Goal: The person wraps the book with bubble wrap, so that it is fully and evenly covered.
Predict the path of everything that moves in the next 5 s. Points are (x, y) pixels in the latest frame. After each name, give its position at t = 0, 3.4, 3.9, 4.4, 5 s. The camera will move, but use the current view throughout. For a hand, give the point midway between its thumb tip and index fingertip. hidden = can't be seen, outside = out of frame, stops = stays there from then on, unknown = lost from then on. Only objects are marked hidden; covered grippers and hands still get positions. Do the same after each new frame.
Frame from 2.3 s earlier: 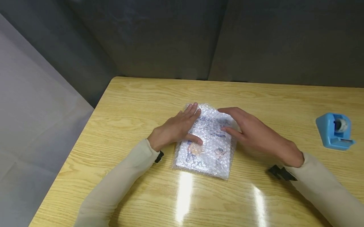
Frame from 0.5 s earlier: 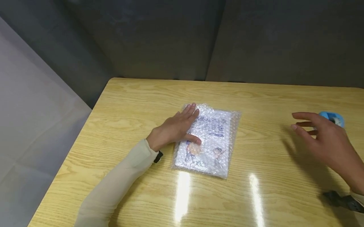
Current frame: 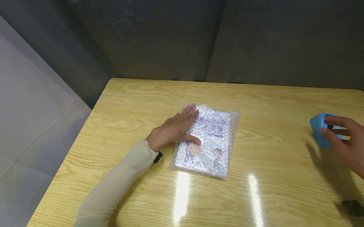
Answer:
right hand: (326, 122) (338, 134) unknown

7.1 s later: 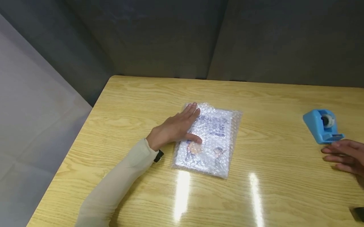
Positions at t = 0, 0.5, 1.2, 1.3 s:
piece of clear tape: (332, 145) (316, 149) (297, 137) hidden
right hand: (330, 143) (316, 145) (301, 137) unknown

